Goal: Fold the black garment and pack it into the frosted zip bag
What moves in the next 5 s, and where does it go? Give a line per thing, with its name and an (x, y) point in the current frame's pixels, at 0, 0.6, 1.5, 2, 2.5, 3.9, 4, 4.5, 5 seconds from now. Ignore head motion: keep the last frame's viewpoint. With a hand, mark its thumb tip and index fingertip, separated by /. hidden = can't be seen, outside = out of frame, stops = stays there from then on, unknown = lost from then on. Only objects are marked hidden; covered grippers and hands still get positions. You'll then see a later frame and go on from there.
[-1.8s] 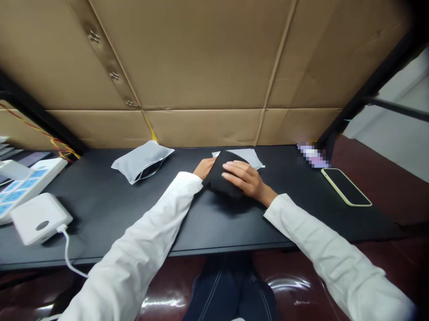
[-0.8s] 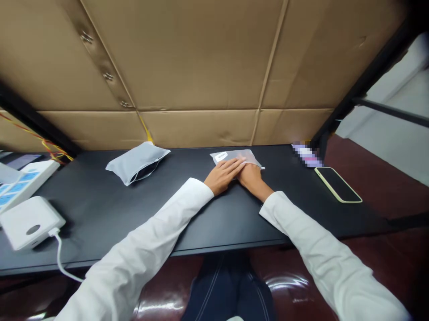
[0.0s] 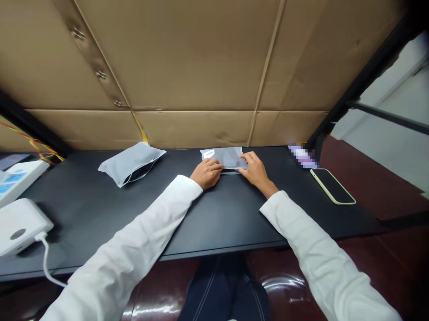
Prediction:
frosted zip bag with white label: (225, 159) (219, 162) (216, 161) (214, 160) (212, 160) (219, 157) stops
left hand: (221, 171)/(224, 171) (221, 173)/(222, 175) (205, 172)/(206, 175) (209, 176)/(211, 174) (222, 180)/(221, 178) (192, 166)/(190, 155) (192, 167)/(191, 159) stops
right hand: (238, 167)/(238, 158) (226, 184)/(223, 174) (227, 179)/(222, 179) (226, 175)/(223, 176) (225, 177)/(222, 180) (256, 161)/(256, 154) stops

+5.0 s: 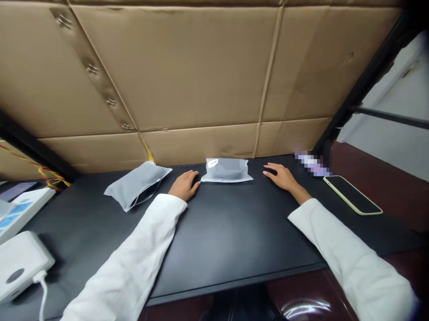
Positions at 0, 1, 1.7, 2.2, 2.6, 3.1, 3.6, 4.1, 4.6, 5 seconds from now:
black garment: hidden hidden hidden hidden hidden (227, 189) (229, 191) (238, 197) (252, 186) (249, 190)
frosted zip bag with white label: (227, 170) (233, 174) (234, 176) (232, 174) (230, 175) (225, 180) (222, 181) (222, 186) (222, 187) (215, 176)
left hand: (200, 182)/(200, 174) (223, 194)/(223, 197) (227, 197)/(228, 201) (218, 189)/(219, 192) (213, 188)/(212, 184) (213, 187)/(216, 187) (221, 194)/(224, 191) (225, 208)/(237, 189) (223, 206)/(228, 196) (210, 189)/(211, 183)
right hand: (264, 172)/(263, 166) (239, 190)/(236, 184) (247, 182)/(245, 185) (256, 172)/(255, 174) (255, 175)/(255, 175) (239, 194)/(229, 189) (235, 190)/(231, 188) (245, 196)/(249, 197) (267, 169)/(257, 169) (260, 168)/(262, 171)

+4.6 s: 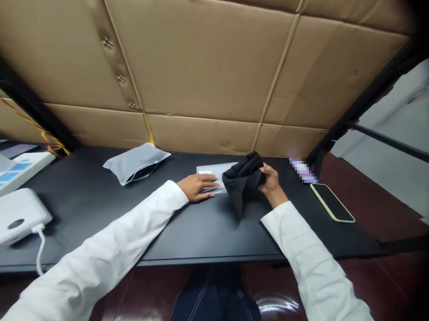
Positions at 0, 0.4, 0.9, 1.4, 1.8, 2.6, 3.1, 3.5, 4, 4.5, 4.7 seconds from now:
black garment: (242, 180) (239, 184) (230, 193) (232, 191) (230, 184) (226, 180) (222, 207) (223, 202) (224, 216) stops
frosted zip bag with white label: (214, 176) (210, 165) (209, 162) stops
left hand: (213, 195)/(219, 186) (204, 178)/(205, 173) (219, 200)/(222, 189) (220, 222)/(232, 205) (209, 204)/(203, 187) (198, 188)/(199, 184) (192, 183)/(194, 178) (191, 170)/(192, 160) (193, 230)/(205, 226) (199, 207)/(195, 215) (191, 224)/(192, 229)
right hand: (258, 166)/(250, 165) (253, 165)/(254, 168) (249, 166)/(251, 163) (250, 169)/(247, 163) (264, 175)/(257, 169) (252, 184)/(252, 182) (255, 178)/(253, 178) (254, 180)/(252, 173) (263, 211)/(255, 206) (267, 212)/(261, 207) (267, 216)/(262, 212)

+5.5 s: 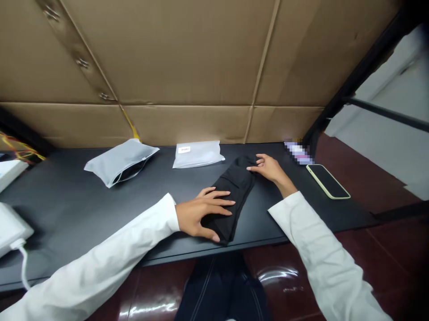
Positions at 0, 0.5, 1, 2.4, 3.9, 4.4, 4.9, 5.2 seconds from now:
black garment: (231, 194) (232, 192) (226, 208) (216, 189) (225, 150) (198, 189) (199, 174) (199, 165)
frosted zip bag with white label: (198, 154) (198, 154) (198, 154) (198, 154) hidden (209, 163) (210, 159) (202, 161)
left hand: (216, 243)/(234, 217) (209, 269)/(242, 229) (202, 229)/(233, 218) (210, 178)/(210, 172) unknown
right hand: (248, 170)/(255, 156) (248, 169)/(246, 153) (240, 189)/(234, 192) (221, 187)/(220, 169) (223, 160)/(228, 144) (208, 186)/(193, 185) (206, 175)/(202, 165) (209, 174)/(201, 160)

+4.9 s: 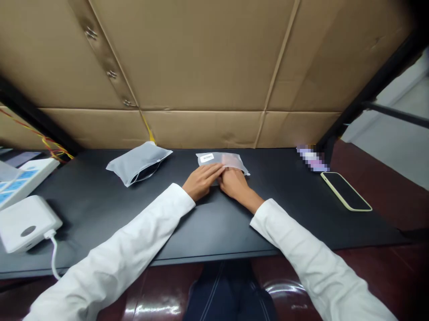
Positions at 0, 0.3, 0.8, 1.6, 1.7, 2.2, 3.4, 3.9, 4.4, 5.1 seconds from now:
frosted zip bag with white label: (223, 163) (214, 164) (214, 162) (207, 163) (207, 163) (220, 156) (218, 160) (219, 159) (224, 160) (222, 162)
left hand: (209, 178)/(227, 168) (198, 169)/(209, 157) (202, 172)/(205, 177) (220, 184)/(214, 184) (220, 183)/(214, 183) (195, 163)/(193, 166) (200, 176)/(198, 163) (195, 170)/(198, 168) (216, 183)/(212, 189) (212, 176)/(208, 183)
right hand: (217, 178)/(213, 168) (220, 178)/(213, 163) (229, 175)/(229, 160) (221, 180)/(216, 183) (221, 179)/(216, 182) (241, 159)/(242, 159) (244, 169)/(240, 161) (243, 168)/(241, 158) (218, 185)/(216, 186) (247, 164)/(246, 166)

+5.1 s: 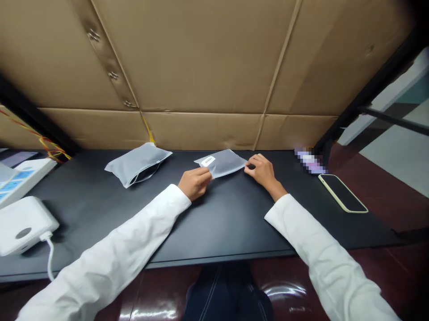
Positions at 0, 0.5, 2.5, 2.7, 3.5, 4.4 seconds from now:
black garment: hidden (227, 172) (227, 194) (221, 188) (217, 196) (227, 214)
frosted zip bag with white label: (222, 163) (220, 164) (210, 164) (216, 161) (211, 163) (211, 163)
left hand: (211, 177)/(208, 184) (211, 181)/(209, 175) (221, 185)/(220, 181) (201, 168)/(205, 160) (192, 197)/(183, 193) (178, 250)/(183, 246)
right hand: (247, 166)/(245, 167) (246, 168)/(244, 165) (237, 169)/(239, 161) (241, 164)/(243, 166) (252, 181)/(254, 174) (279, 212)/(268, 198)

